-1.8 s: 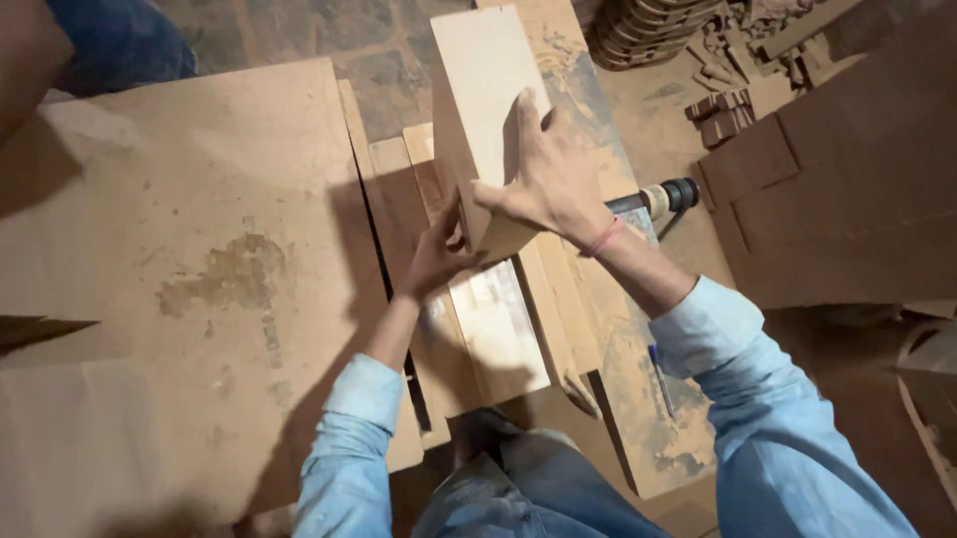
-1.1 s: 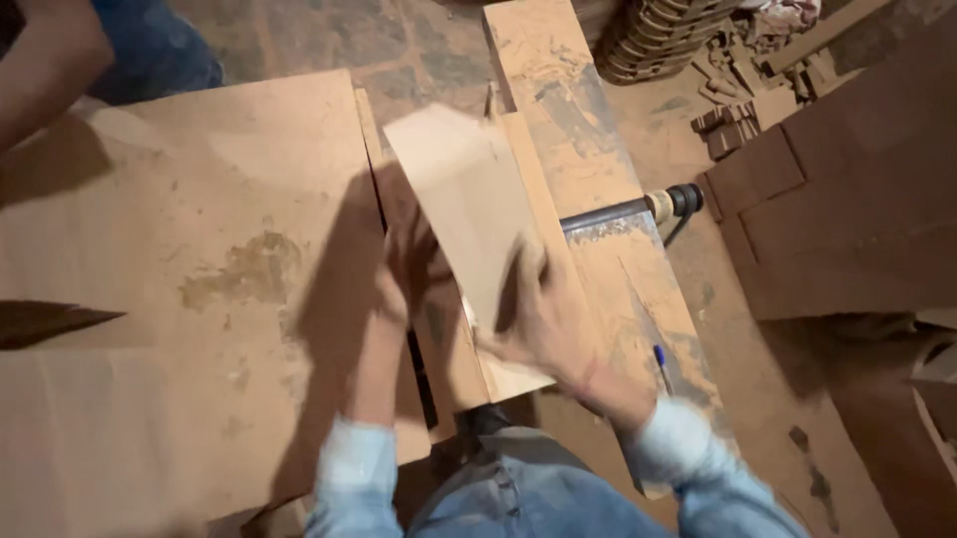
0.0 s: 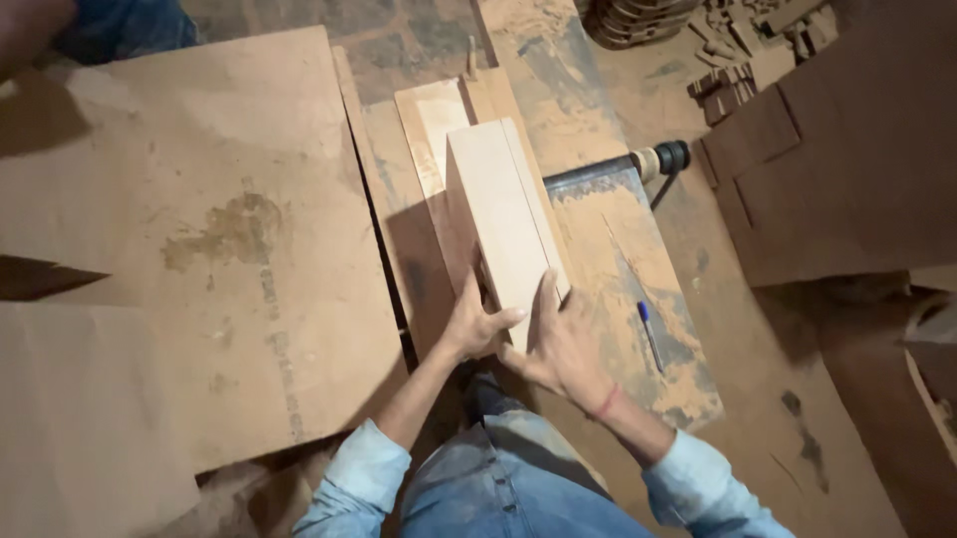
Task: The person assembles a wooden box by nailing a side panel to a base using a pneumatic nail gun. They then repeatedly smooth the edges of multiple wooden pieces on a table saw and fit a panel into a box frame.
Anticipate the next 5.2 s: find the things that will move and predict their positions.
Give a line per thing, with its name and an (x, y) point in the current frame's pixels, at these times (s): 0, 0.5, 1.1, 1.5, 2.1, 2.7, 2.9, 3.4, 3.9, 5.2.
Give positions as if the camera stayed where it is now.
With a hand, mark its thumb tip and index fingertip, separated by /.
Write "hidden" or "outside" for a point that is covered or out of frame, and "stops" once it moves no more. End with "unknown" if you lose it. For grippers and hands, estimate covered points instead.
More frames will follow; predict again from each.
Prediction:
pale wooden box: (498, 224) (432, 20) (396, 60) (482, 349) (524, 369) (462, 123) (452, 72) (464, 129) (289, 394) (38, 387)
left hand: (522, 314)/(482, 241) (456, 119)/(426, 71) (441, 201)/(403, 138) (497, 416)/(477, 355) (528, 397)/(496, 332) (493, 260)/(459, 191) (481, 214)/(445, 145) (486, 247)/(449, 184) (405, 385)/(414, 341) outside
right hand: (501, 353)/(557, 271) (438, 152)/(491, 73) (436, 224)/(482, 149) (555, 455)/(608, 334) (524, 402)/(590, 300) (473, 190)/(528, 94) (454, 122)/(503, 27) (461, 171)/(512, 75) (393, 420)/(353, 344) outside

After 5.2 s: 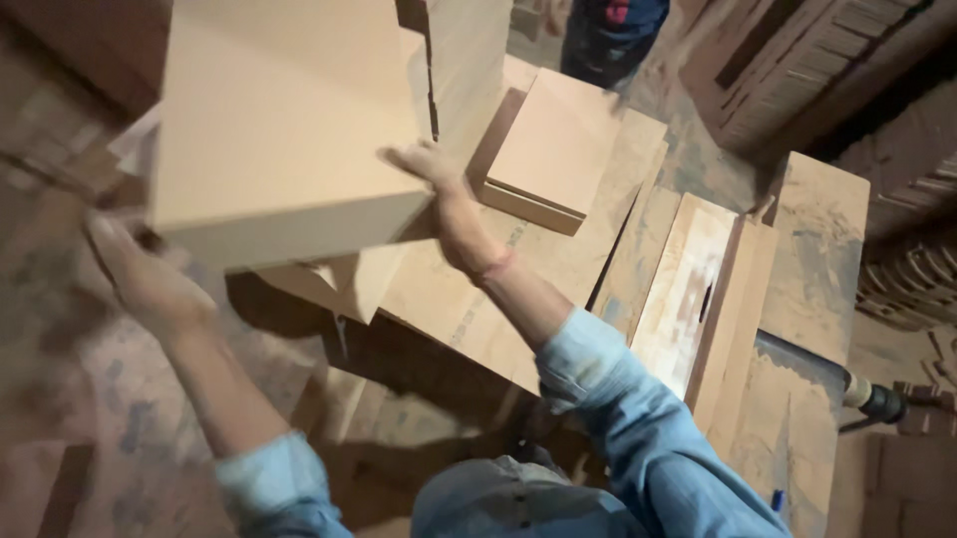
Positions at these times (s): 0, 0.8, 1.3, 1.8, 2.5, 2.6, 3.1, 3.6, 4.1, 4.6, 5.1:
pale wooden box: (287, 131) (658, 385) (714, 394) (743, 308) (778, 171) (780, 162) (744, 237) (766, 343) (775, 316) (798, 204) (799, 176)
left hand: (111, 234)/(100, 220) (622, 429)/(628, 391) (703, 455)/(697, 379) (718, 380)/(701, 318) (755, 204)/(741, 174) (760, 188)/(748, 162) (700, 317)/(693, 259) (672, 418)/(683, 351) (689, 397)/(699, 321) (724, 294)/(730, 225) (728, 243)/(743, 179)
right hand: (404, 151)/(400, 141) (657, 487)/(634, 452) (671, 470)/(666, 444) (717, 397)/(780, 367) (749, 203)/(810, 173) (754, 188)/(812, 158) (686, 328)/(767, 311) (746, 413)/(846, 385) (756, 354)/(861, 323) (788, 219)/(878, 187) (801, 160)/(882, 131)

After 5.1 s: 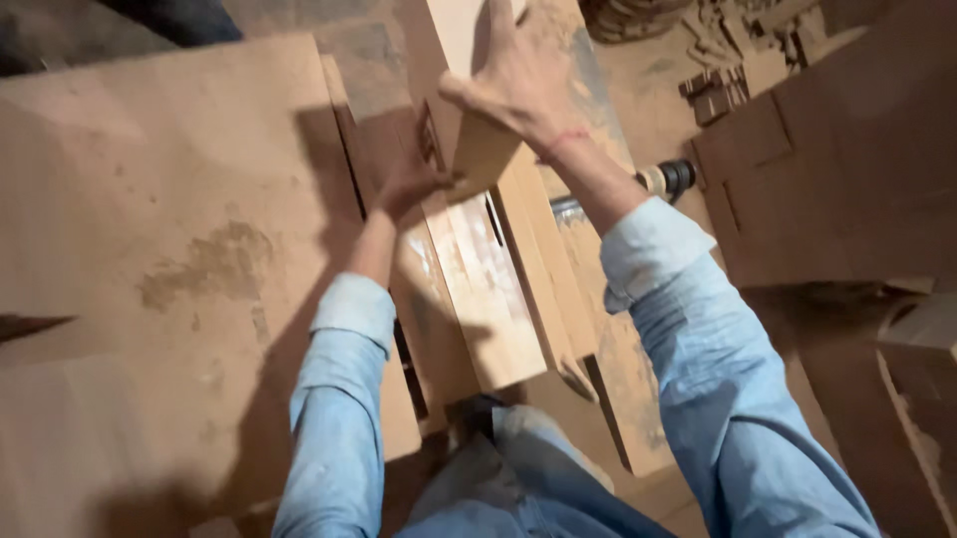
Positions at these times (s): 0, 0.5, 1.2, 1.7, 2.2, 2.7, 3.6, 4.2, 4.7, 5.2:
pale wooden box: (471, 82) (488, 336) (539, 349) (497, 217) (455, 91) (426, 85) (576, 376) (548, 304) (515, 198) (482, 122)
left hand: (467, 187)/(428, 99) (455, 408)/(447, 345) (565, 442)/(520, 354) (519, 306)/(482, 235) (458, 129)/(430, 91) (437, 178)/(401, 130) (564, 493)/(515, 404) (543, 418)/(504, 343) (516, 320)/(477, 251) (488, 242)/(451, 168)
right hand: (450, 91)/outside (508, 491)/(604, 432) (557, 517)/(627, 449) (508, 342)/(557, 259) (450, 166)/(498, 83) (432, 206)/(472, 130) outside/(669, 479) (572, 461)/(641, 359) (523, 303)/(583, 198) (484, 175)/(539, 70)

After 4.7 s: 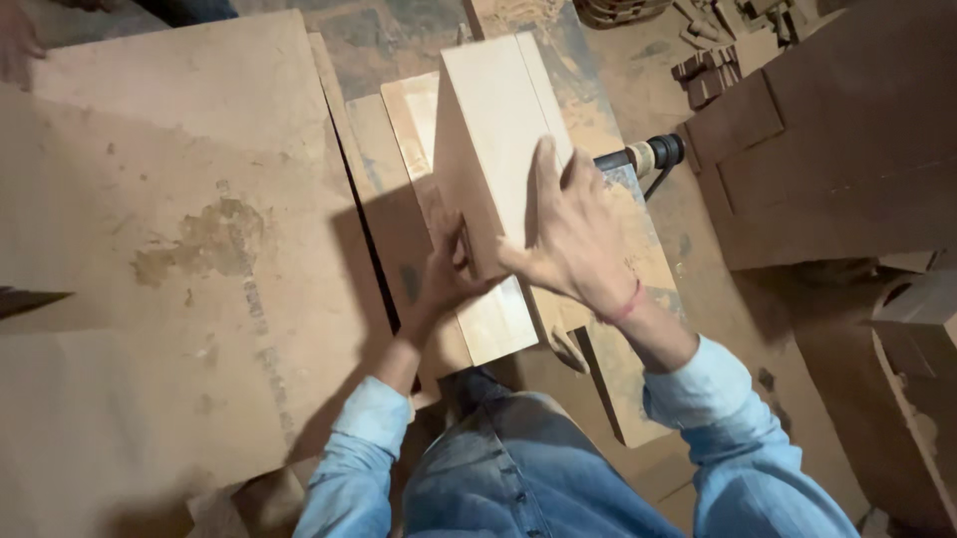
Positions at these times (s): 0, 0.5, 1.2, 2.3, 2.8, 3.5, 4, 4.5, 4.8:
pale wooden box: (498, 157) (464, 83) (519, 331) (389, 384) (383, 355) stops
shallow wooden box lid: hidden hidden hidden (390, 412) (309, 488) (288, 475) (295, 438) (286, 465) (301, 500)
left hand: (501, 279)/(462, 211) (473, 203)/(435, 130) (476, 470)/(467, 364) (292, 493)/(292, 471) outside outside outside outside outside
right hand: (501, 246)/(557, 138) (462, 122)/(513, 13) (490, 472)/(550, 366) (515, 438)/(522, 411) (507, 393)/(507, 391) (515, 417)/(516, 396) (502, 422)/(511, 394) (495, 426)/(508, 396) (485, 432)/(501, 397)

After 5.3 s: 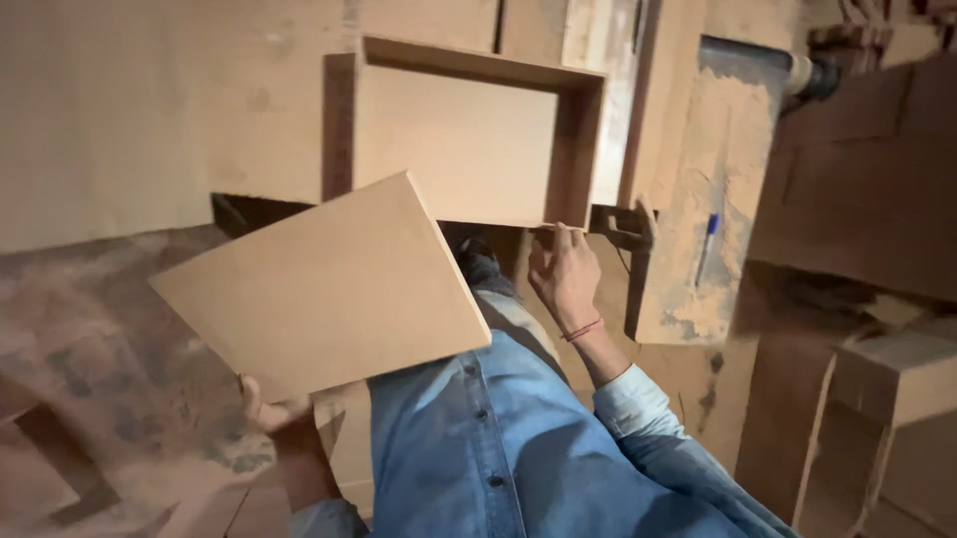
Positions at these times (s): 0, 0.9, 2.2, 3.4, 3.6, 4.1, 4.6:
shallow wooden box lid: (329, 291) (253, 343) (370, 228) (445, 276) (451, 280) (494, 282) (487, 280)
left hand: (250, 380)/(249, 352) (238, 452)/(222, 423) (293, 315)/(302, 288) (216, 306)/(214, 279) (230, 302)/(225, 271) (266, 281)/(257, 240) (309, 277)/(286, 229)
right hand: (530, 245)/(554, 217) (386, 221)/(359, 195) (597, 101)/(615, 67) (602, 209)/(600, 233) (613, 221)/(610, 250) (683, 153)/(654, 171) (665, 168)/(641, 190)

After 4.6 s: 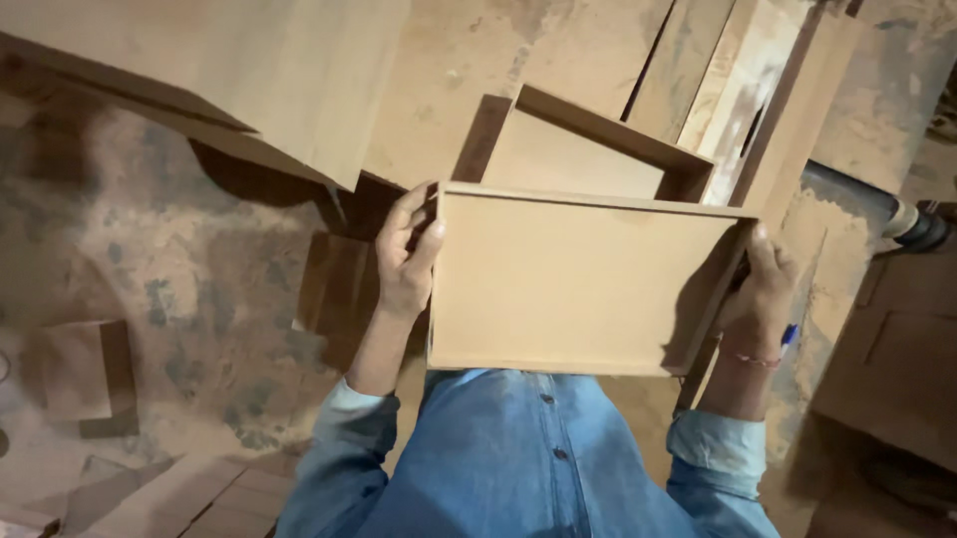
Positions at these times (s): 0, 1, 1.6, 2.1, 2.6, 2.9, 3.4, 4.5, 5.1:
shallow wooden box lid: (576, 281) (540, 301) (558, 278) (566, 282) (568, 297) (515, 305) (549, 268) (596, 185) (582, 178)
left hand: (440, 229)/(435, 190) (406, 357)/(412, 286) (411, 344)/(423, 262) (411, 335)/(426, 264) (409, 336)/(425, 275) (418, 286)/(418, 225) (454, 225)/(463, 170) (532, 137)/(527, 88) (464, 215)/(450, 209)
right hand: (756, 230)/(729, 246) (667, 440)/(669, 374) (687, 445)/(690, 372) (660, 425)/(702, 351) (671, 415)/(704, 332) (759, 355)/(676, 326) (675, 305)/(675, 285) (670, 241)/(705, 222) (669, 247)/(667, 240)

